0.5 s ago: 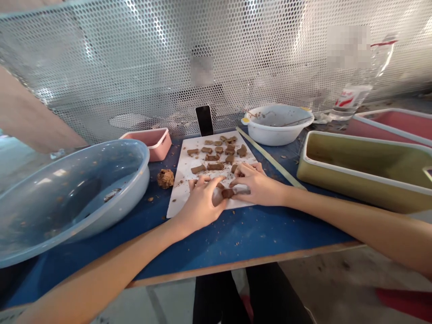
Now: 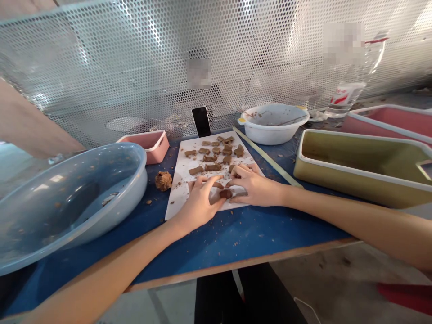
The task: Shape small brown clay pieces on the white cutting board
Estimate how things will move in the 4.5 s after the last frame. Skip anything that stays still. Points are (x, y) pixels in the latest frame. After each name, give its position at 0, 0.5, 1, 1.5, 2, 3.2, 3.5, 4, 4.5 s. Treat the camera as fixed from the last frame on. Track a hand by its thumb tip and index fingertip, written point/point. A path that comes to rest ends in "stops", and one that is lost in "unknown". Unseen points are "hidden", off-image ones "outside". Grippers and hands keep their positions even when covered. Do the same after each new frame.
small brown clay strip: (218, 185) (219, 185) (219, 191) (218, 197) (221, 201) (202, 183) (203, 181) hidden hidden
left hand: (223, 197)/(224, 178) (223, 198)/(225, 179) (219, 193)/(222, 175) (228, 213)/(221, 211) (225, 213)/(221, 217) (204, 193)/(203, 185) (205, 192)/(203, 183) (223, 190)/(223, 179) (228, 198)/(231, 192)
right hand: (229, 199)/(230, 191) (232, 207)/(225, 183) (233, 216)/(232, 193) (230, 224)/(230, 194) (230, 230)/(229, 197) (232, 205)/(228, 194) (235, 202)/(229, 197) (238, 198)/(220, 187) (237, 199)/(222, 195)

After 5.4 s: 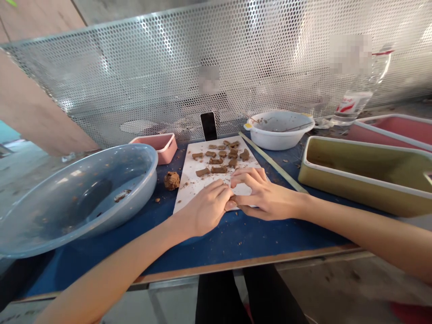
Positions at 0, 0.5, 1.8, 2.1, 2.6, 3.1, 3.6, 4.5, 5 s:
small brown clay strip: hidden hidden (210, 188) (203, 186) (225, 187) (225, 188) (226, 189) (234, 189) (236, 189)
left hand: (233, 198)/(227, 209) (240, 206)/(228, 213) (214, 176)/(220, 183) (218, 179)/(202, 196) (232, 207)/(232, 173) (233, 203)/(232, 175) (233, 203)/(231, 175) (221, 183)/(224, 171) (217, 181)/(222, 171)
right hand: (242, 203)/(231, 204) (239, 205)/(231, 208) (243, 185)/(226, 172) (242, 181)/(229, 172) (242, 198)/(228, 171) (242, 201)/(225, 175) (243, 200)/(225, 176) (239, 201)/(223, 180) (235, 203)/(222, 181)

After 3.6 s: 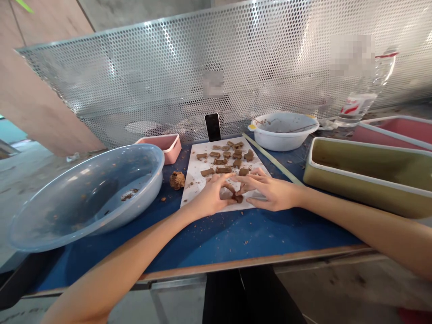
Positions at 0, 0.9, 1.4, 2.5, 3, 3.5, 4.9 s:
small brown clay strip: (231, 189) (239, 188) (242, 189) hidden hidden hidden hidden
left hand: (238, 203)/(236, 175) (226, 183)/(229, 171) (222, 181)/(228, 171) (237, 204)/(236, 197) (231, 195)/(238, 191) (222, 189)/(233, 187) (219, 189)/(233, 186)
right hand: (248, 199)/(231, 175) (244, 200)/(228, 180) (241, 203)/(227, 181) (286, 151)/(282, 151) unknown

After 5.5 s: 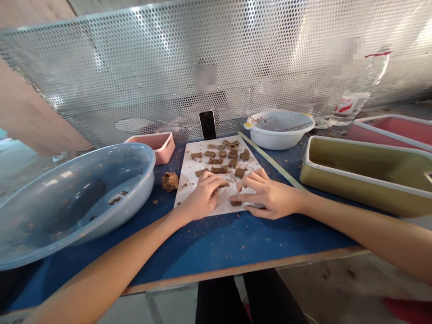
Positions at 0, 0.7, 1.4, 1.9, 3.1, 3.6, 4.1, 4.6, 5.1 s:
left hand: (215, 190)/(229, 188) (217, 191)/(228, 187) (218, 191)/(229, 187) (234, 207)/(232, 187) (233, 203)/(232, 193) (234, 204)/(233, 193) (223, 188)/(231, 190) (221, 190)/(233, 196) (220, 190)/(234, 188)
right hand: (247, 206)/(232, 201) (247, 207)/(230, 201) (246, 206)/(231, 205) (255, 199)/(241, 200) (253, 205)/(237, 207) (251, 207)/(235, 210) (320, 157)/(312, 152) (333, 151)/(326, 142) (256, 205)/(238, 206)

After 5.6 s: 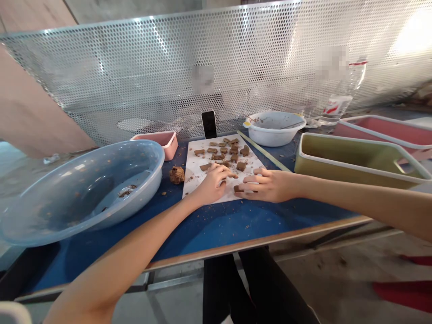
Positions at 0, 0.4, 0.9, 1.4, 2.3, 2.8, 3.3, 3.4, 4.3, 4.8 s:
left hand: (226, 181)/(237, 180) (224, 182)/(236, 180) (223, 183)/(237, 185) (222, 185)/(238, 191) (220, 184)/(230, 194) (222, 186)/(235, 195) stops
right hand: (254, 193)/(240, 194) (256, 193)/(245, 195) (257, 192)/(243, 195) (257, 192)/(243, 195) (254, 183)/(245, 189) (251, 188)/(242, 193) stops

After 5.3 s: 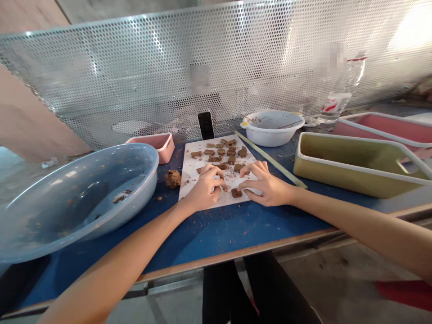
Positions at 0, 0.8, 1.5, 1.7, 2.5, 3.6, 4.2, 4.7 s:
left hand: (216, 184)/(225, 193) (217, 185)/(225, 191) (216, 182)/(225, 187) (211, 179)/(221, 180) (210, 180)/(220, 178) (211, 181)/(221, 181) stops
right hand: (246, 190)/(239, 191) (234, 194)/(234, 195) (240, 188)/(235, 183) (236, 167)/(233, 166) (237, 199)/(235, 189) (248, 193)/(239, 190) (246, 192)/(239, 192) (246, 197)/(232, 190)

